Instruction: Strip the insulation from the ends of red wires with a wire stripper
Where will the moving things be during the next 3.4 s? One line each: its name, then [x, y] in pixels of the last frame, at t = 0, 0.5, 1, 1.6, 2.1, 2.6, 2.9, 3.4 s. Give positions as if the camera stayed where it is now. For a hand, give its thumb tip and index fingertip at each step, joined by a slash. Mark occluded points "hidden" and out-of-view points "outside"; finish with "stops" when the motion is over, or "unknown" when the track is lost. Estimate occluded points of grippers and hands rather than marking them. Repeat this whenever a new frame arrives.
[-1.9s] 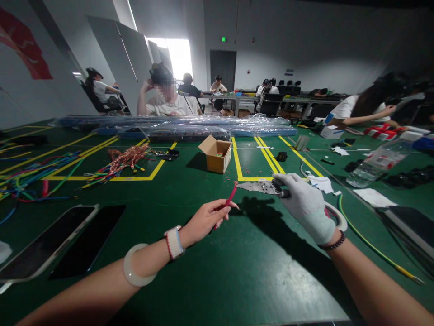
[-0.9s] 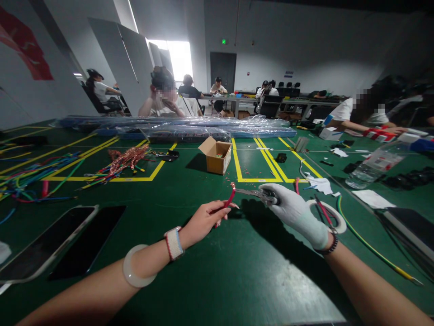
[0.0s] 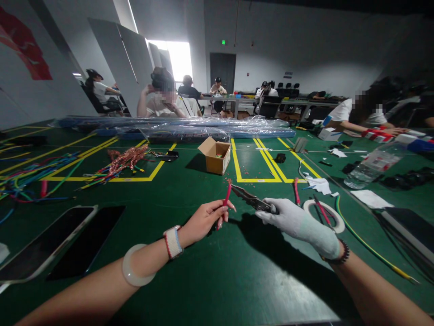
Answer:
short red wire with ring terminal: [227, 199] [225, 200] [225, 199] [225, 200] [223, 193] [223, 192] [218, 194] [208, 211]
metal wire stripper with dark handles: [259, 204] [260, 200] [260, 200] [260, 207] [257, 201] [253, 197] [267, 198] [272, 225]
left hand: [229, 207]/[233, 210] [230, 206]/[235, 209] [229, 205]/[234, 208] [226, 205]/[232, 208] [225, 200]/[230, 199] [227, 205]/[222, 190] [222, 201]/[226, 197] [201, 214]/[207, 208]
right hand: [257, 213]/[261, 217] [258, 203]/[256, 199] [257, 203]/[257, 203] [255, 217]/[264, 228] [257, 216]/[258, 224] [252, 212]/[257, 217] [271, 208]/[269, 203] [277, 240]/[276, 220]

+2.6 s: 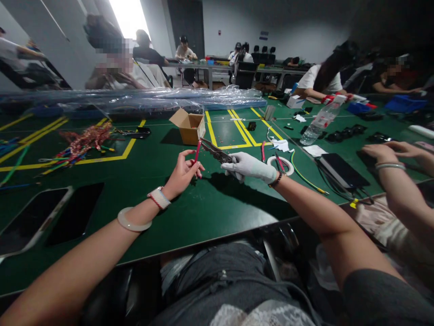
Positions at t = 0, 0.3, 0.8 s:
short red wire with ring terminal: [197, 156] [192, 157] [187, 175]
metal wire stripper with dark handles: [222, 157] [234, 156] [241, 178]
left hand: [201, 165]/[196, 155] [196, 163]/[200, 160] [180, 178]/[186, 174]
right hand: [222, 167]/[227, 172] [238, 163]/[237, 161] [244, 187]/[244, 174]

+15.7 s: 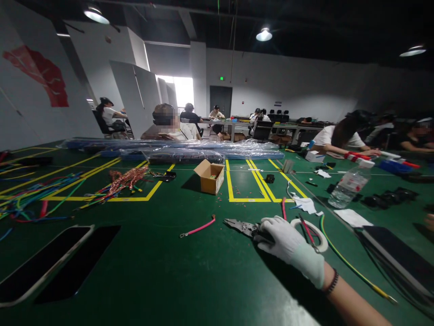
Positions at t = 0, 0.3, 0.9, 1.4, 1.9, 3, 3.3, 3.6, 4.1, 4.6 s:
short red wire with ring terminal: [199, 228] [199, 228] [206, 224] [210, 222] [212, 217] [205, 215] [206, 217] [211, 217] [217, 213] [212, 217]
metal wire stripper with dark handles: [252, 230] [253, 230] [252, 230] [252, 230] [252, 230] [254, 222] [252, 197] [245, 193] [247, 207] [248, 208]
right hand: [262, 243]/[264, 236] [262, 240]/[263, 239] [297, 217]/[268, 209] [290, 215]/[268, 211] [268, 235]/[259, 224] [264, 227]/[266, 229] [252, 207]/[256, 214] [244, 206]/[240, 206] [244, 217]/[241, 219] [246, 221]/[242, 221]

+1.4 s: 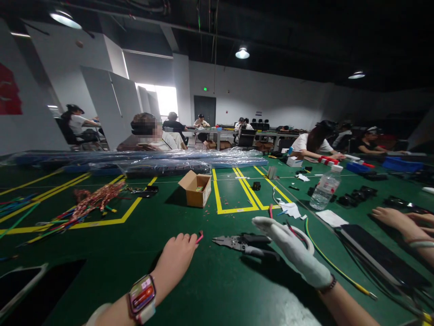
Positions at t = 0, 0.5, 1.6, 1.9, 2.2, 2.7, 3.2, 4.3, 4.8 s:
short red wire with ring terminal: [198, 240] [199, 235] [191, 233] [192, 235] [198, 235] [205, 230] [200, 234] [206, 237] [206, 241]
metal wire stripper with dark handles: [242, 244] [242, 244] [244, 235] [240, 208] [233, 206] [236, 220] [237, 221] [241, 226] [237, 232]
left hand: [193, 245]/[195, 244] [196, 240]/[196, 244] [193, 224]/[195, 234] [194, 225]/[198, 232] [201, 225]/[204, 233] [210, 232]/[205, 233] [211, 226]/[210, 228] [213, 236]/[215, 237] [214, 241]/[214, 240]
right hand: [278, 225]/[256, 221] [258, 248]/[248, 237] [254, 239]/[256, 240] [241, 219]/[246, 226] [232, 220]/[228, 220] [233, 232]/[230, 233] [235, 235]/[231, 236] [250, 235]/[248, 238] [243, 242]/[246, 246]

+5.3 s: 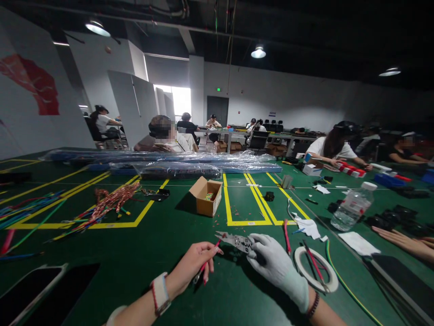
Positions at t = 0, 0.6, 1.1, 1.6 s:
left hand: [220, 246]/[222, 253] [223, 249]/[223, 260] stops
right hand: [253, 255]/[253, 258] [253, 262]/[254, 264] [254, 265]/[253, 262] [253, 266]/[255, 268]

